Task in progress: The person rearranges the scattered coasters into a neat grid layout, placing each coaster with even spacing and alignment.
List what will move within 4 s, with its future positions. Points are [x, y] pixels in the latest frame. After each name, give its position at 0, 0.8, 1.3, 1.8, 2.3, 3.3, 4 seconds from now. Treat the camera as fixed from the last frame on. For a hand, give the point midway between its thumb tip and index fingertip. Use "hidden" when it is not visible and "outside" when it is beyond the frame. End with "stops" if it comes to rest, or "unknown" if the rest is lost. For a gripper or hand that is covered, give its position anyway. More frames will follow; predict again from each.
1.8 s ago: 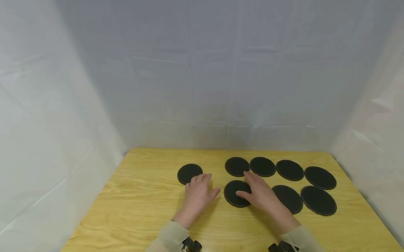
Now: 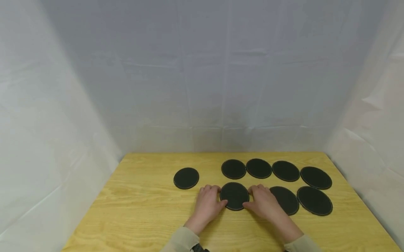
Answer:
round black coaster: [234, 196] [234, 198] [231, 195] [217, 196] [199, 200] [185, 199] [182, 194]
left hand: [218, 194] [218, 196] [216, 193] [203, 195] [185, 204] [171, 201] [170, 194]
right hand: [239, 196] [239, 196] [236, 191] [223, 190] [203, 200] [190, 198] [187, 194]

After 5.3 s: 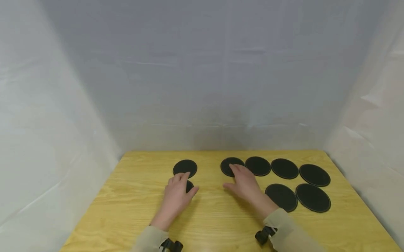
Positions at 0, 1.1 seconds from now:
left hand: [189, 178] [220, 166]
right hand: [221, 173] [236, 164]

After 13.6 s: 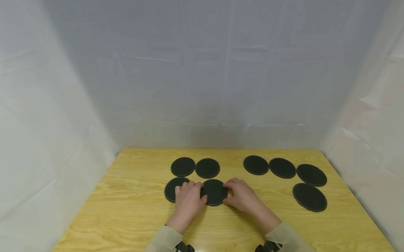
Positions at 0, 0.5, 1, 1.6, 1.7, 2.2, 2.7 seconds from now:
left hand: [200, 189] [197, 187] [195, 187] [195, 187] [195, 187] [206, 182] [230, 178]
right hand: [217, 192] [214, 191] [213, 191] [212, 191] [212, 191] [226, 182] [250, 172]

